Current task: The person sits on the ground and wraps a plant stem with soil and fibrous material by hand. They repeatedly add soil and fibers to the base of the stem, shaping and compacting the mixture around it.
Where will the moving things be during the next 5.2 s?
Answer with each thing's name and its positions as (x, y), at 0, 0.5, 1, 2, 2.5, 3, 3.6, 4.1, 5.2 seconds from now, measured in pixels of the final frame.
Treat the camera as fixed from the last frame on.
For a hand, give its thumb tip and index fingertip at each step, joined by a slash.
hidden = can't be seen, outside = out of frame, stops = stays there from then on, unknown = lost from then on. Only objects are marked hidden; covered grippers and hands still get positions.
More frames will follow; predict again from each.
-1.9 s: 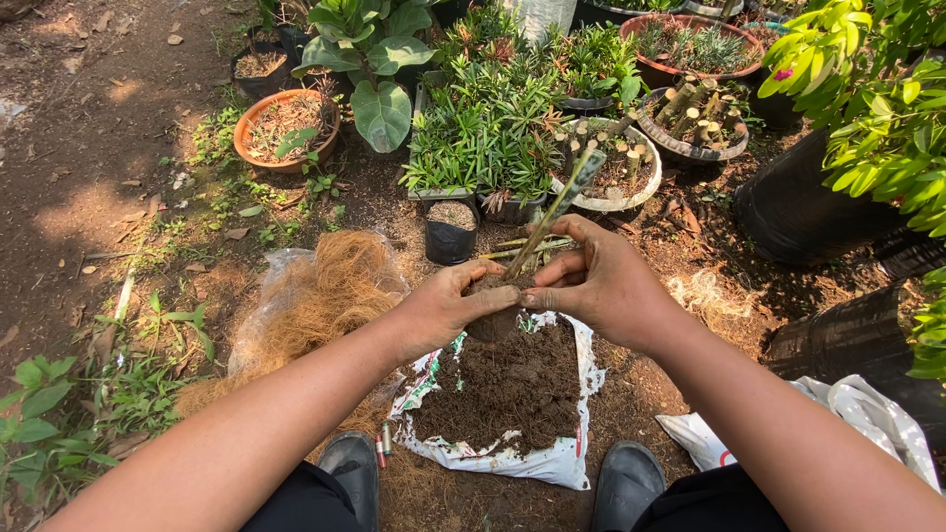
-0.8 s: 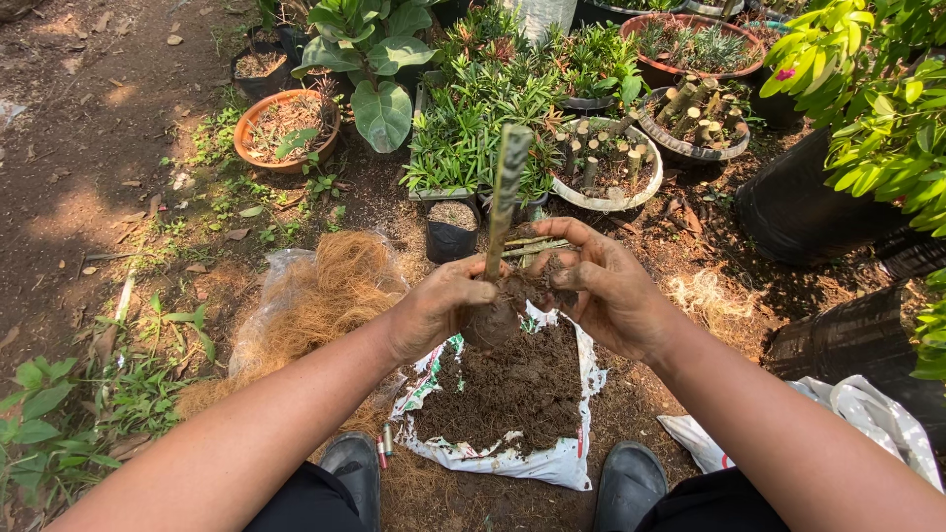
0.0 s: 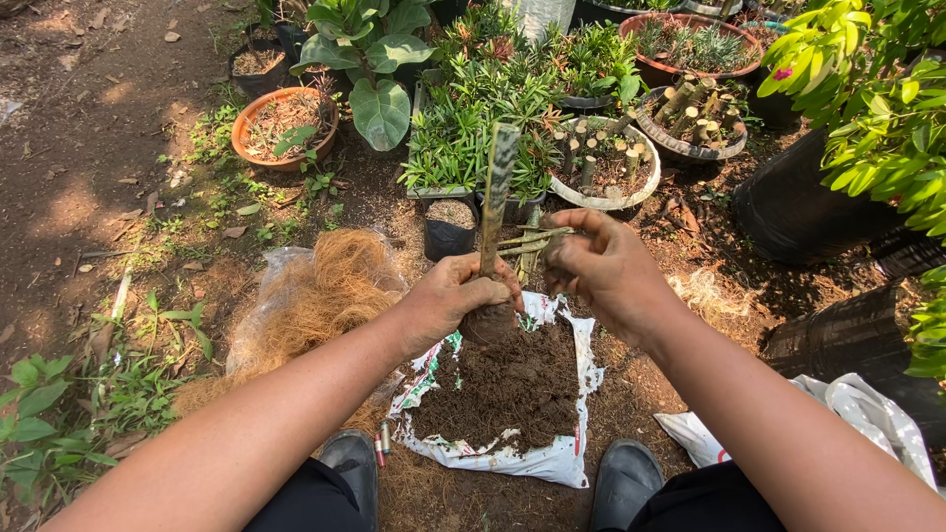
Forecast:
plant stem cutting with soil ball: (489, 251) (481, 234) (501, 247) (525, 241) (522, 238) (516, 231) (502, 230) (504, 235) (502, 223)
left hand: (504, 290)/(509, 285) (505, 293)/(500, 264) (538, 327)/(532, 275) (540, 351)/(540, 276) (534, 341)/(533, 270) (527, 361)/(542, 277) (528, 337)/(518, 244) (526, 326)/(523, 274) (521, 315)/(496, 245)
right hand: (556, 249)/(551, 225) (551, 272)/(541, 279) (498, 286)/(487, 311) (542, 276)/(499, 283) (497, 277)/(482, 283) (494, 314)/(489, 321) (506, 281)/(483, 291) (502, 287)/(479, 302) (497, 265)/(487, 290)

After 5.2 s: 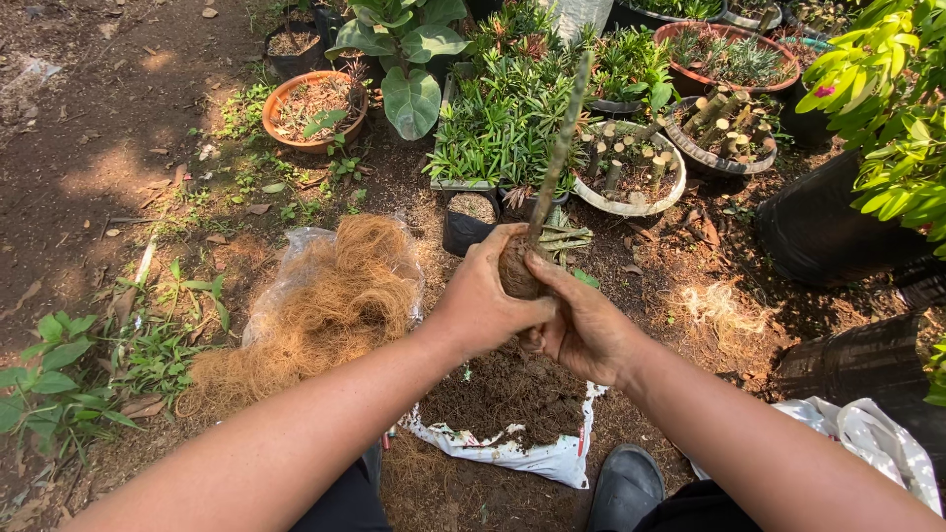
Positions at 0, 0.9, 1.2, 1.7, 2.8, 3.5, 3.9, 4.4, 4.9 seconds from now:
plant stem cutting with soil ball: (540, 216) (548, 220) (553, 228) (556, 222) (550, 224) (545, 224) (562, 243) (537, 225) (560, 237)
left hand: (552, 309)/(531, 238) (554, 312)/(528, 255) (555, 338)/(572, 266) (560, 323)/(561, 271) (561, 329)/(541, 265) (560, 317)/(557, 264) (560, 337)/(574, 264) (558, 320)/(555, 270) (564, 315)/(551, 269)
right hand: (532, 258)/(518, 282) (529, 263)/(504, 284) (537, 274)/(515, 299) (530, 278)/(521, 292) (532, 273)/(513, 288) (538, 271)/(525, 312) (528, 287)/(518, 312) (535, 274)/(527, 314) (524, 281)/(526, 315)

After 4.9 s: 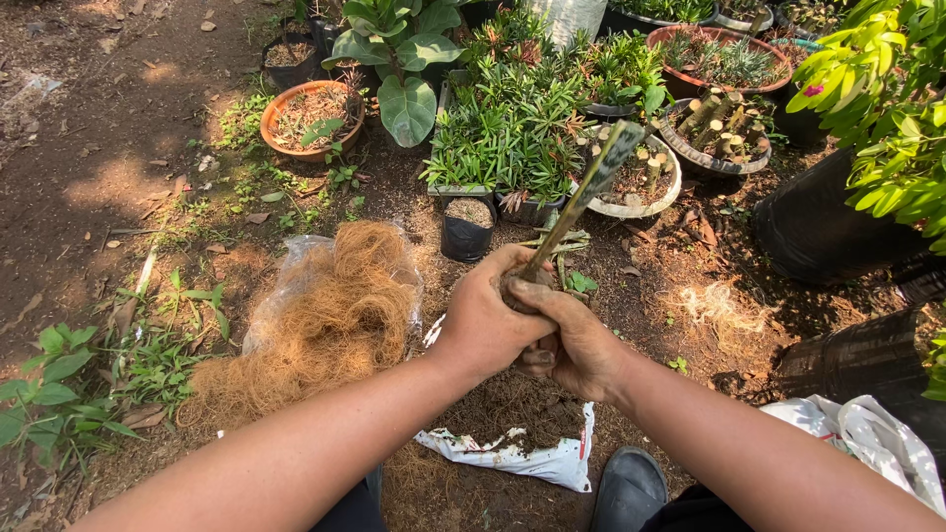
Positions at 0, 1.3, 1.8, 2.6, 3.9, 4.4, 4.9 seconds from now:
plant stem cutting with soil ball: (553, 239) (558, 230) (556, 238) (510, 258) (531, 245) (505, 221) (541, 232)
left hand: (558, 317)/(545, 271) (563, 336)/(551, 240) (556, 343)/(560, 285) (523, 347)/(492, 284) (523, 326)/(506, 272) (524, 295)/(506, 244) (528, 271)/(542, 261)
right hand: (518, 284)/(521, 318) (535, 281)/(525, 308) (526, 296)/(521, 296) (548, 321)/(560, 316) (547, 320)/(543, 314) (580, 274)/(574, 246) (550, 287)/(554, 249)

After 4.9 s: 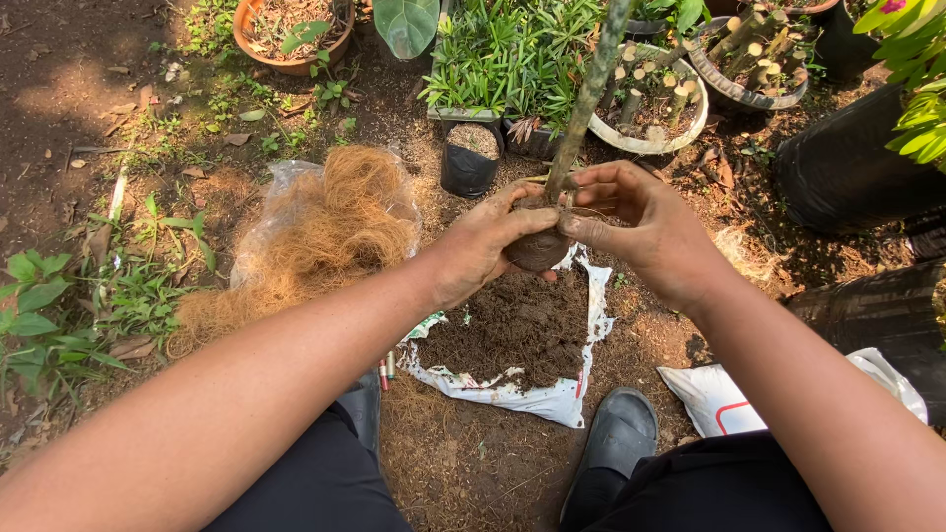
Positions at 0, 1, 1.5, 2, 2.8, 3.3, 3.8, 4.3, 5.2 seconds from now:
plant stem cutting with soil ball: (562, 166) (560, 164) (540, 162) (571, 187) (600, 247) (561, 268) (560, 198) (555, 174) (532, 173)
left hand: (545, 210)/(559, 200) (532, 204)/(564, 189) (520, 195)/(573, 187) (556, 290)/(594, 214) (562, 295)/(584, 220) (534, 309)/(575, 251) (562, 296)/(568, 238) (556, 276)/(549, 192) (562, 268)/(574, 199)
right hand: (568, 230)/(574, 187) (567, 203)/(529, 186) (565, 216)/(535, 180) (539, 260)/(547, 179) (523, 268)/(547, 188) (538, 289)/(541, 196) (556, 233)/(527, 196) (567, 191)/(521, 207) (563, 206)/(527, 202)

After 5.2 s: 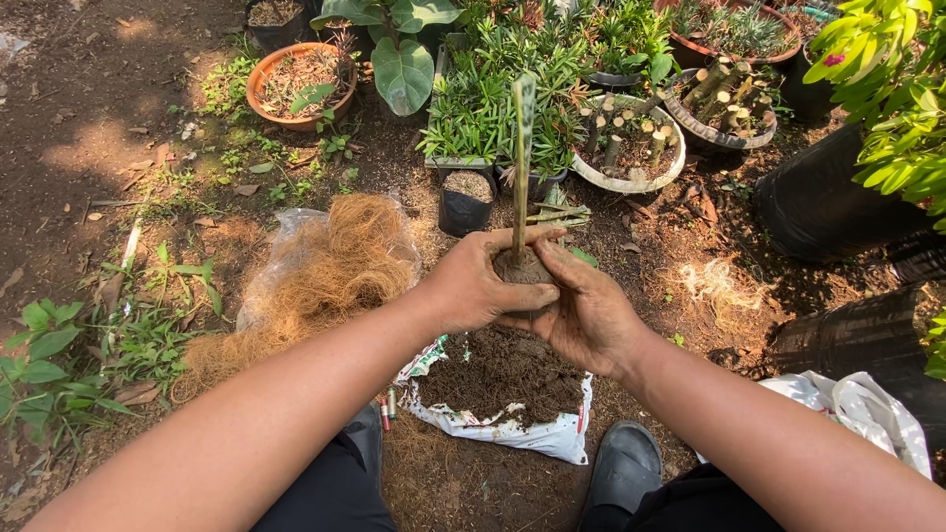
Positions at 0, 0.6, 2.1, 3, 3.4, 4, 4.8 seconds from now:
plant stem cutting with soil ball: (520, 214) (525, 203) (489, 222) (475, 200) (472, 178) (526, 215) (537, 233)
clump of damp soil: hidden hidden hidden hidden (539, 241) (553, 250) (564, 272)
left hand: (551, 300)/(560, 236) (563, 303)/(540, 234) (497, 312)/(468, 246) (500, 276)/(473, 227) (499, 260)/(490, 226) (516, 282)/(524, 235) (543, 271)/(538, 261)
right hand: (550, 243)/(517, 240) (554, 235)/(536, 237) (555, 316)/(562, 306) (511, 301)/(510, 291) (545, 242)/(536, 235) (562, 250)/(553, 232) (557, 294)/(543, 253)

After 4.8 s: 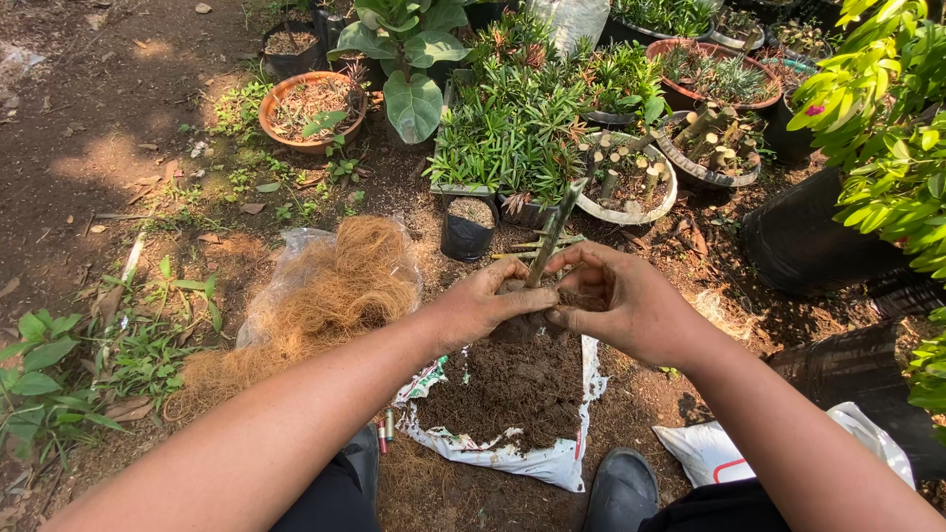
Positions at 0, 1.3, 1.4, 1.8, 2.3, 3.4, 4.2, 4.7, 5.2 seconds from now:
plant stem cutting with soil ball: (541, 260) (550, 287) (550, 288) (516, 279) (523, 234) (537, 229) (527, 229) (519, 256) (507, 267)
clump of damp soil: (568, 299) (578, 313) (578, 309) (586, 306) (569, 277) (577, 264) (559, 274) (553, 299) (600, 284)
left hand: (547, 297)/(540, 286) (554, 343)/(569, 299) (554, 342)/(571, 298) (538, 342)/(551, 313) (533, 285)/(527, 263) (544, 299)/(535, 273) (532, 327)/(515, 255) (531, 303)/(540, 296) (521, 317)/(537, 309)
right hand: (560, 320)/(547, 279) (581, 334)/(550, 292) (587, 331)/(545, 289) (613, 305)/(568, 282) (585, 284)/(584, 257) (577, 286)/(577, 235) (571, 280)/(568, 243) (559, 308)/(554, 261) (612, 261)/(588, 253)

